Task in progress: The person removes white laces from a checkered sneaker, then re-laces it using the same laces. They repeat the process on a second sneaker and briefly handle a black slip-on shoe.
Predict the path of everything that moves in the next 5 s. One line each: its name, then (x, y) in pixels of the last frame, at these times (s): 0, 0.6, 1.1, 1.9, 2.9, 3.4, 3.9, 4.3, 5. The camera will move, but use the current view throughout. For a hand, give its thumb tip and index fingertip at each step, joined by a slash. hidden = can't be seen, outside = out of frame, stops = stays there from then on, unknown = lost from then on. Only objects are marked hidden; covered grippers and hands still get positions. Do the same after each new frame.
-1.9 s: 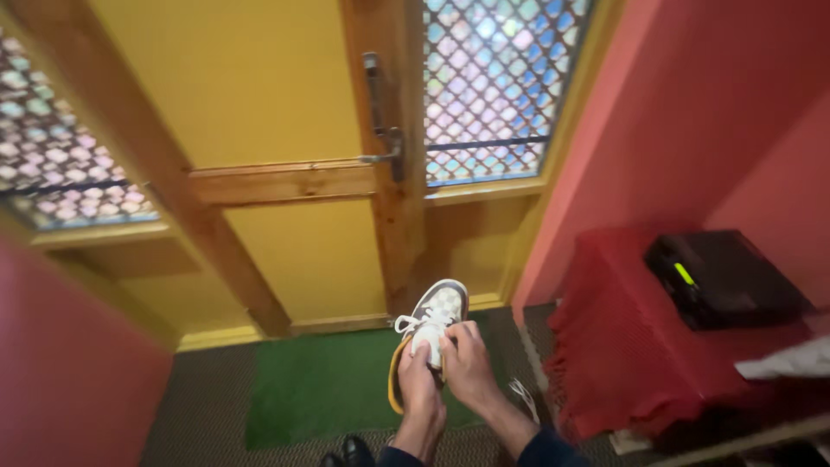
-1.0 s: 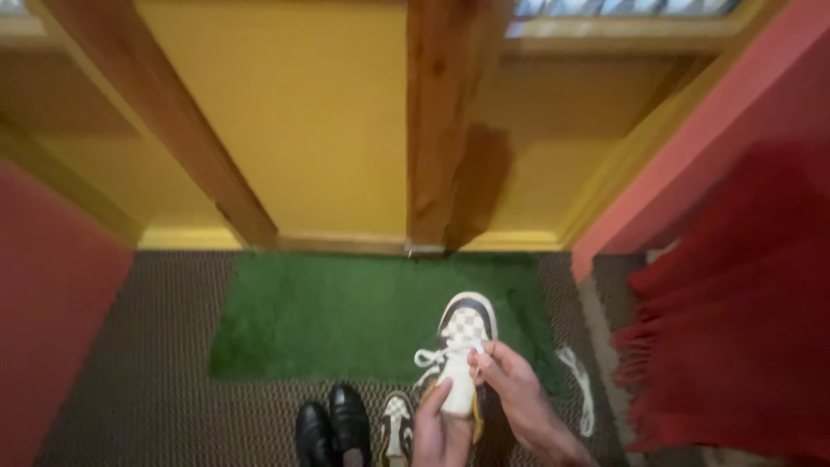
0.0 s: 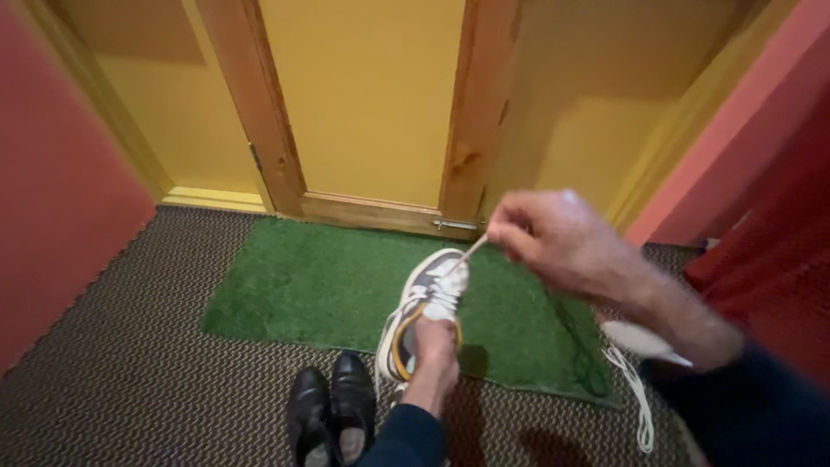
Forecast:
checkered sneaker with yellow collar: (423, 315) (480, 307) (478, 310) (410, 302) (489, 318) (499, 350) (490, 347) (493, 338) (499, 353)
white shoelace: (453, 276) (492, 295) (488, 295) (514, 308) (516, 300) (512, 307) (505, 320) (496, 304) (535, 319)
left hand: (452, 322)/(445, 306) (473, 307)/(488, 298) (456, 296)/(477, 290) (389, 293)/(405, 280) (499, 314)/(495, 319) (494, 329)/(481, 301) (484, 324)/(444, 295) (486, 313)/(447, 288) (492, 328)/(454, 291)
right hand: (501, 237)/(509, 254) (505, 323)/(507, 305) (502, 318)/(504, 321) (745, 266)/(724, 272) (525, 303)/(528, 303) (530, 295)/(519, 296) (619, 258)/(605, 281) (502, 313)/(508, 303) (615, 292)/(632, 273)

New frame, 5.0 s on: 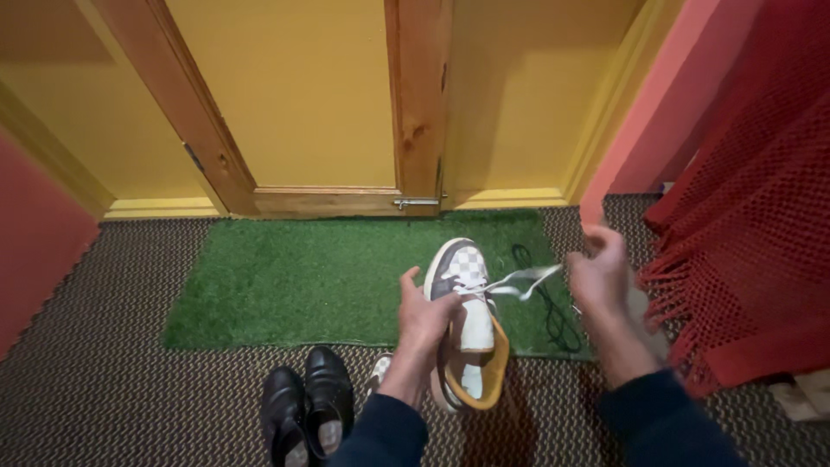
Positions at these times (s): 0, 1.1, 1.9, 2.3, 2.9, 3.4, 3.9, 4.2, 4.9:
checkered sneaker with yellow collar: (464, 324) (467, 307) (446, 317) (422, 311) (455, 330) (469, 317) (470, 342) (466, 334) (471, 334)
white shoelace: (499, 285) (466, 273) (489, 279) (488, 273) (473, 295) (477, 272) (495, 293) (501, 279) (481, 284)
left hand: (454, 301)/(415, 268) (454, 286)/(412, 260) (439, 291)/(411, 254) (414, 290)/(389, 256) (446, 290)/(430, 276) (462, 282)/(426, 262) (470, 307)/(442, 282) (458, 293)/(429, 270) (466, 292)/(446, 268)
right hand: (574, 249)/(589, 229) (476, 296)/(484, 283) (536, 255)/(525, 274) (565, 258)/(558, 274) (496, 275)/(494, 262) (483, 289)/(490, 284) (506, 263)/(508, 264) (516, 253)/(515, 223) (509, 266)/(503, 252)

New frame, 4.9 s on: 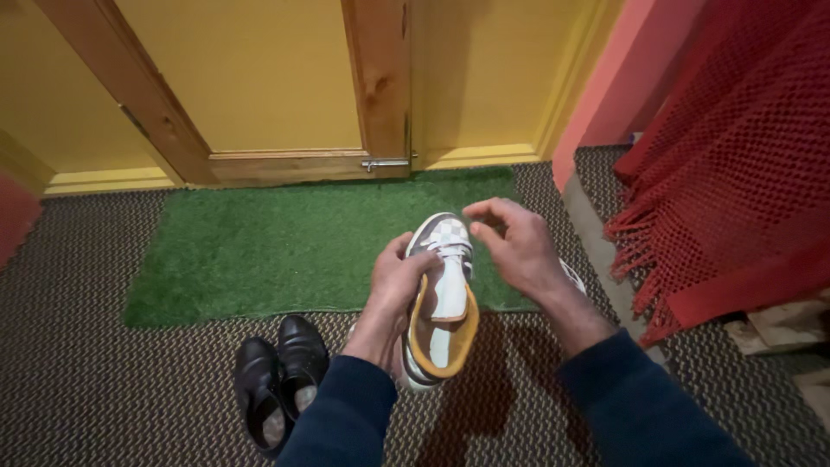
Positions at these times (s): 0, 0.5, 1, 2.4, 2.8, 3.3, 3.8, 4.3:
checkered sneaker with yellow collar: (441, 300) (440, 300) (429, 300) (430, 291) (436, 298) (426, 314) (348, 306) (425, 290)
white shoelace: (450, 249) (441, 248) (444, 253) (431, 245) (435, 250) (464, 229) (444, 239) (428, 247)
left hand: (434, 257)/(414, 235) (431, 255)/(422, 235) (422, 265)/(413, 244) (422, 258)/(392, 230) (432, 261)/(404, 233) (420, 291)/(402, 257) (333, 287)/(310, 270) (408, 256)/(387, 225)
right hand: (476, 228)/(470, 214) (442, 253)/(450, 245) (461, 235)/(461, 254) (434, 253)/(441, 240) (443, 252)/(446, 251) (503, 177)/(500, 187) unknown

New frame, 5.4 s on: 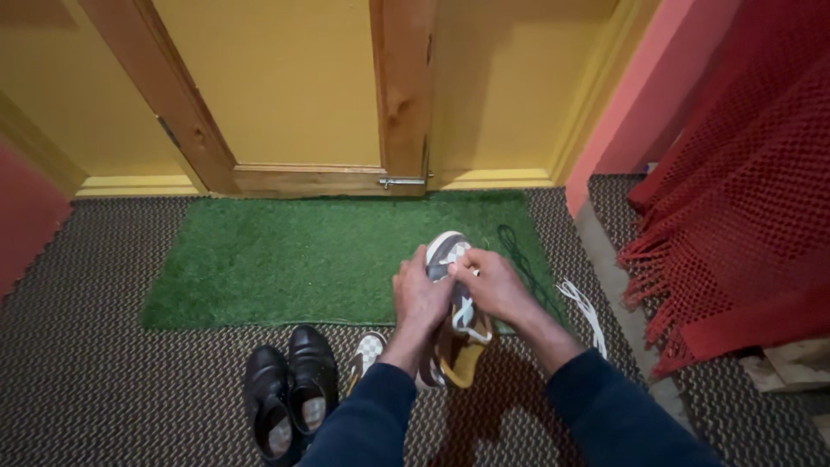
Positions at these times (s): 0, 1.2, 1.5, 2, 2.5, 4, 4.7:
checkered sneaker with yellow collar: (455, 311) (435, 295) (435, 344) (437, 364) (432, 387) stops
white shoelace: (460, 288) (461, 267) (497, 254) (498, 273) (488, 268) (472, 241) (470, 247)
left hand: (452, 269)/(423, 242) (419, 266)/(395, 237) (426, 319)/(399, 297) (429, 322)/(413, 303) (484, 281)/(488, 280) (469, 236)/(479, 230) (471, 238)/(481, 228)
right hand: (450, 266)/(459, 276) (453, 268)/(460, 269) (501, 220)/(501, 233) (496, 249)/(496, 263) (536, 204)/(521, 213) (485, 238)/(484, 235) (477, 232)/(479, 224)

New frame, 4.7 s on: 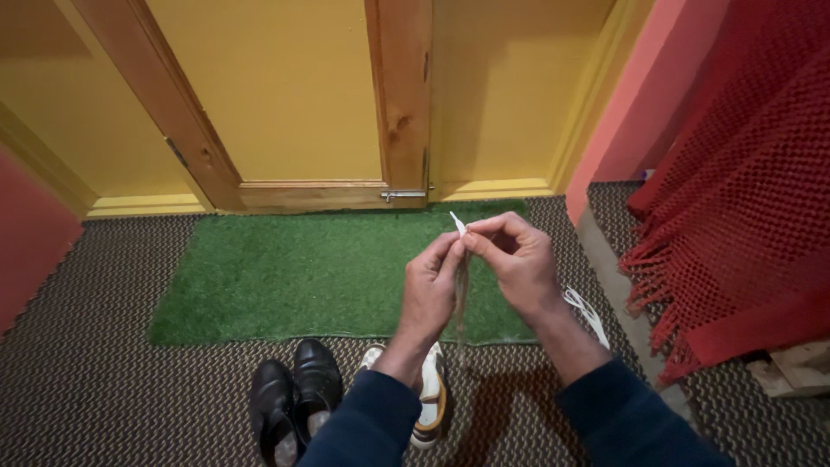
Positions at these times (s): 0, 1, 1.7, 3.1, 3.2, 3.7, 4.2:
white shoelace: (462, 253) (440, 269) (510, 276) (450, 241) (450, 246) (449, 258) (455, 262)
left hand: (462, 245)/(472, 235) (365, 226)/(371, 223) (462, 281)/(450, 243) (426, 226)/(443, 238) (429, 228)/(446, 239) (446, 238)/(463, 244) (449, 237)/(461, 250)
right hand: (468, 239)/(469, 231) (466, 273)/(465, 291) (498, 237)/(495, 261) (467, 266)/(462, 269) (466, 262)/(460, 254) (460, 249)/(459, 241) (461, 252)/(467, 253)

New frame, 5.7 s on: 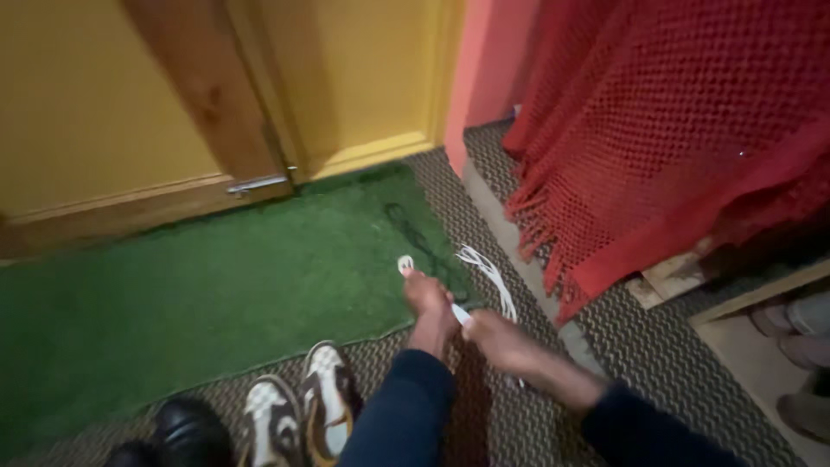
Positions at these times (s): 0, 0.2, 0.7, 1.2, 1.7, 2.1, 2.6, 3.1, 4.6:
white shoelace: (458, 313) (489, 316) (490, 288) (490, 288) hidden hidden hidden hidden hidden
left hand: (407, 272)/(425, 279) (452, 272)/(461, 277) (486, 310)/(491, 315) (649, 283)/(647, 273) outside outside outside outside (462, 305)/(409, 232)
right hand: (468, 328)/(470, 340) (499, 327)/(498, 339) (498, 318)/(507, 305) (641, 300)/(654, 272) outside outside outside outside (493, 399)/(500, 373)

